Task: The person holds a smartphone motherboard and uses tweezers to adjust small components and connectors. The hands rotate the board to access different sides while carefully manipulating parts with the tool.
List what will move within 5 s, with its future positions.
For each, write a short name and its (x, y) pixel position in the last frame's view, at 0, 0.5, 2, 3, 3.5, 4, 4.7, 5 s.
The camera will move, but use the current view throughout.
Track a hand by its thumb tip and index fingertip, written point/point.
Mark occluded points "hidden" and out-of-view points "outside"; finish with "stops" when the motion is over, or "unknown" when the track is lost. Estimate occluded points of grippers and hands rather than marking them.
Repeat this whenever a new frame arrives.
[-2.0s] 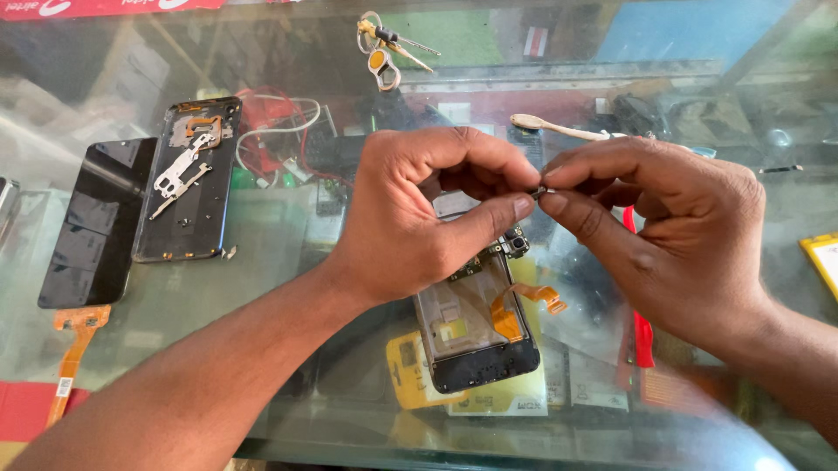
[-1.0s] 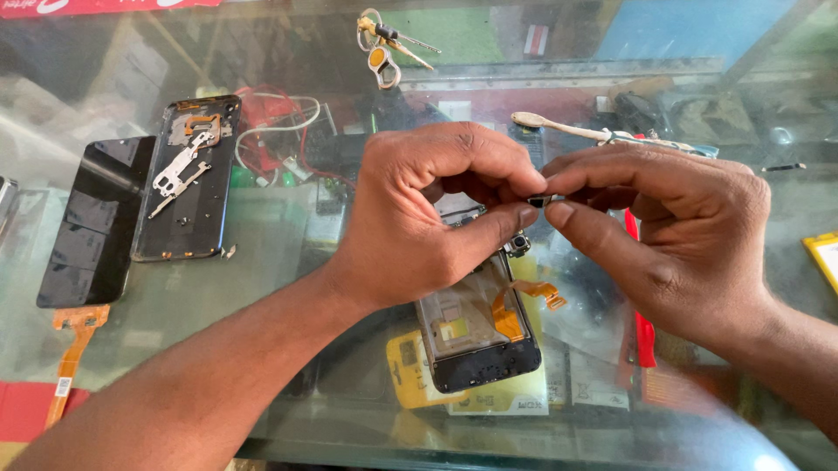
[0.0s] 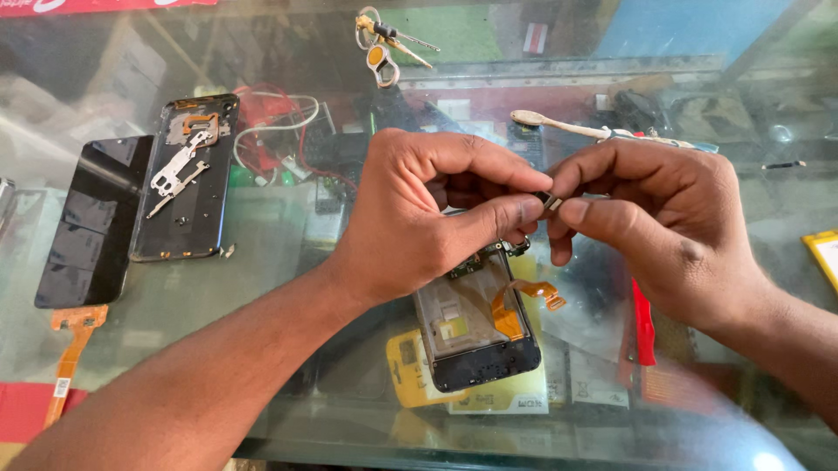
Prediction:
green smartphone motherboard: (487, 254) (487, 254) (487, 254) (487, 254) (487, 254) (487, 254) (450, 265) (473, 249)
tiny black camera module: (549, 200) (549, 215) (524, 199) (518, 200) (501, 214) (493, 219) (515, 201) (535, 190)
left hand: (529, 206)/(540, 189) (537, 230)/(548, 208) (513, 208)/(520, 192) (506, 211)/(512, 197) (488, 217)/(500, 207) (475, 219)/(489, 212) (463, 245)/(442, 221) (471, 267)/(459, 229)
right hand: (576, 209)/(554, 199) (567, 216)/(556, 217) (540, 211)/(531, 202) (531, 211)/(523, 205) (517, 222)/(510, 216) (509, 228)/(502, 217) (532, 204)/(527, 204) (549, 196)/(550, 194)

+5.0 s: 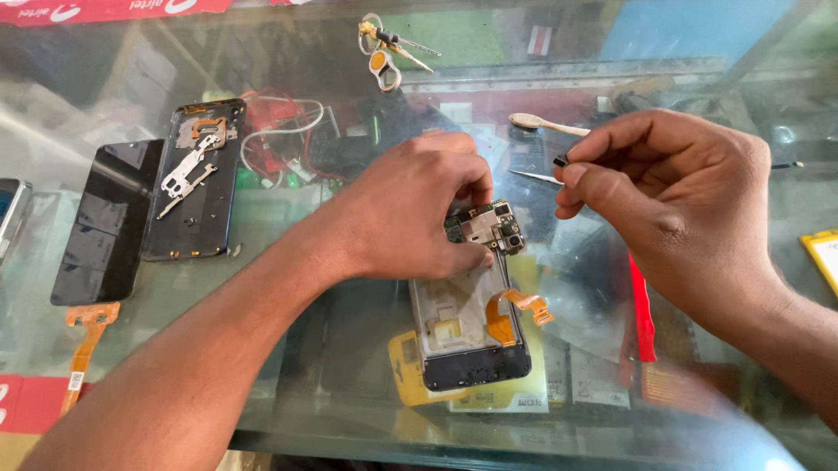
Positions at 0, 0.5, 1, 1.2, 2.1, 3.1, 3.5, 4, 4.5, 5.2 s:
green smartphone motherboard: (484, 229) (481, 138) (492, 132) (494, 133) (475, 131) (512, 149) (516, 155) (515, 156) (511, 158) (503, 168)
tiny black camera module: (560, 161) (556, 177) (534, 183) (532, 181) hidden (527, 187) (524, 191) (523, 191) (523, 192) (514, 208)
left hand: (481, 254)/(467, 209) (477, 144)/(488, 103) (492, 172)/(508, 107) (496, 177)/(513, 107) (476, 164)/(488, 108) (513, 190)/(494, 141) (513, 193)/(502, 144) (510, 189)/(501, 148) (502, 190)/(463, 154) (500, 200)/(442, 152)
right hand: (578, 167)/(578, 165) (571, 174)/(561, 164) (554, 181)/(552, 168) (552, 182)/(550, 170) (516, 308)/(451, 280) (553, 191)/(596, 163) (543, 195)/(591, 171) (546, 198)/(588, 181) (546, 201)/(582, 177) (534, 218)/(570, 191)

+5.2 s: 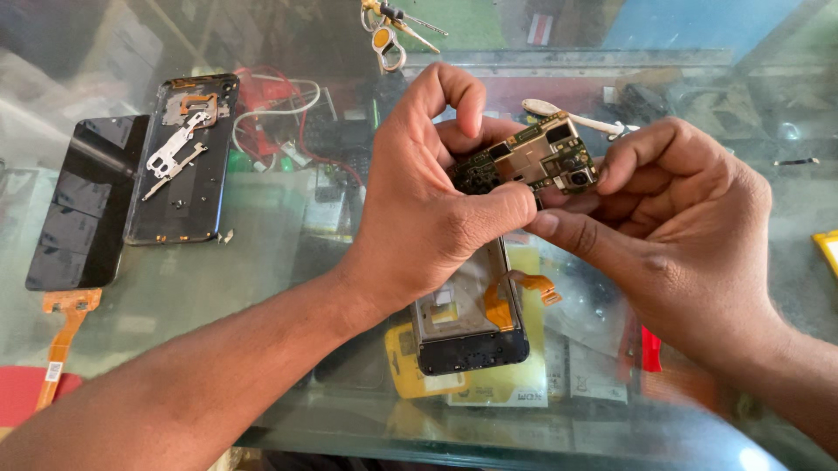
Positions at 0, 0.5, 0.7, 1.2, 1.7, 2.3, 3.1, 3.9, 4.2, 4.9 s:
green smartphone motherboard: (529, 160) (538, 150) (541, 150) (547, 149) (538, 157) (532, 163) (517, 154) (532, 138) (552, 160) (561, 153)
tiny black camera module: (538, 203) (540, 186) (543, 187) (550, 183) (542, 193) (543, 199) (535, 182) (534, 175) (548, 195) (555, 188)
left hand: (525, 194)/(465, 141) (525, 190)/(512, 108) (526, 191)/(527, 94) (534, 191)/(560, 93) (525, 187)/(549, 106) (533, 193)/(543, 122) (517, 180)/(556, 109) (503, 157)/(531, 103) (521, 182)/(561, 119) (531, 169)/(555, 113)
right hand: (557, 213)/(597, 185) (573, 191)/(620, 162) (573, 191)/(620, 165) (580, 183)/(627, 155) (569, 198)/(616, 162) (566, 211)/(617, 176) (577, 188)/(603, 149) (581, 176)/(585, 88) (594, 165)/(608, 115) (593, 167)/(597, 114)

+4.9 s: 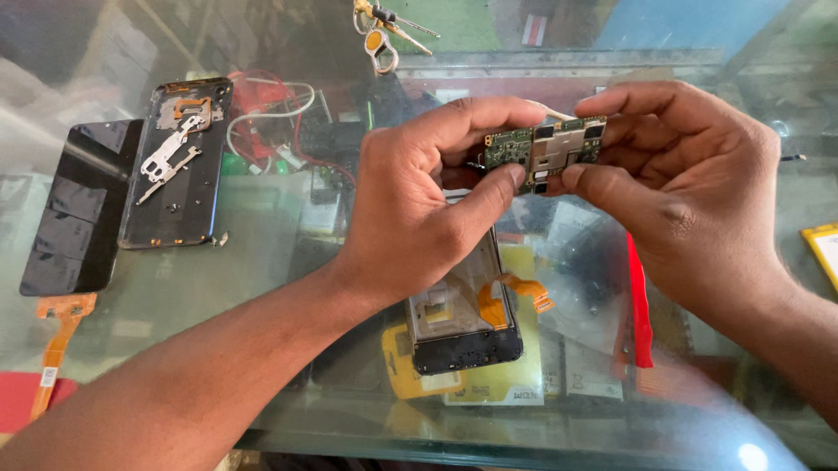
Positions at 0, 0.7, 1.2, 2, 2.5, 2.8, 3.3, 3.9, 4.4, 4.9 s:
green smartphone motherboard: (545, 152) (552, 141) (543, 143) (541, 146) (553, 155) (550, 151) (545, 147) (545, 145) (534, 164) (537, 179)
tiny black camera module: (540, 187) (547, 173) (540, 177) (539, 180) hidden hidden hidden (536, 180) (532, 195) (529, 209)
left hand: (514, 168)/(537, 113) (486, 136)/(518, 104) (497, 166)/(524, 106) (501, 161)/(523, 108) (526, 192)/(547, 136) (523, 188)/(548, 125) (512, 163)/(532, 118) (492, 154)/(542, 137) (540, 169)/(537, 154) (527, 162)/(533, 167)
right hand: (577, 166)/(580, 113) (585, 151)/(584, 99) (581, 152)/(578, 107) (578, 152)/(569, 109) (562, 167)/(566, 109) (572, 150)/(564, 103) (583, 140)/(574, 102) (575, 148)/(573, 113) (559, 167)/(574, 128) (556, 174)/(564, 129)

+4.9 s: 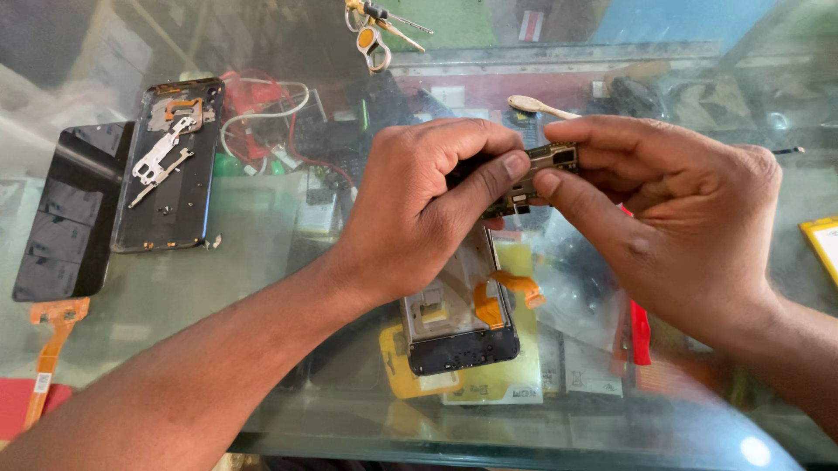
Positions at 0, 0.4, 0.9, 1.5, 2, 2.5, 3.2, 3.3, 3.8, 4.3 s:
left hand: (518, 160)/(525, 164) (505, 162)/(521, 138) (492, 153)/(505, 142) (489, 152)/(501, 141) (487, 157)/(509, 131) (497, 149)/(514, 133) (487, 154)/(516, 136) (492, 154)/(515, 141) (495, 154)/(511, 148) (504, 152)/(514, 131)
right hand: (549, 171)/(556, 125) (555, 164)/(560, 122) (547, 176)/(559, 124) (538, 188)/(552, 125) (539, 189)/(557, 127) (540, 185)/(555, 125) stops

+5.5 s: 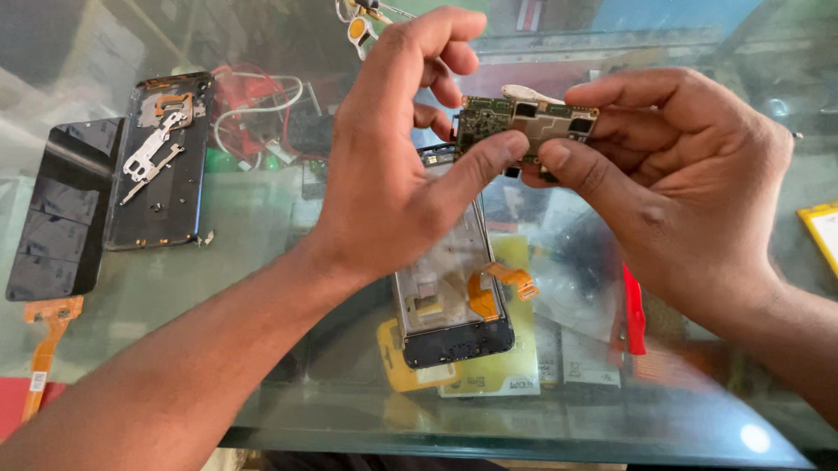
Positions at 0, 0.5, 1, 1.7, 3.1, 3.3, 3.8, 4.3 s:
green smartphone motherboard: (526, 133) (466, 122) (487, 133) (499, 145) (496, 167) (500, 177) (502, 182) (500, 185)
metal tweezers: hidden (571, 166) (570, 82) (548, 138) (540, 155) (538, 162) (538, 166) (529, 175)
left hand: (505, 147)/(481, 65) (464, 96)/(461, 44) (498, 149)/(489, 67) (518, 164)/(516, 107) (515, 171)/(511, 140) (520, 182)/(518, 152) (527, 189)/(522, 157) (527, 188)/(523, 157)
right hand: (557, 146)/(570, 102) (547, 170)/(554, 131) (598, 111)/(579, 87) (507, 220)/(577, 159) (520, 217)/(604, 186) (523, 229)/(606, 194) (520, 229)/(595, 191) (520, 234)/(594, 190)

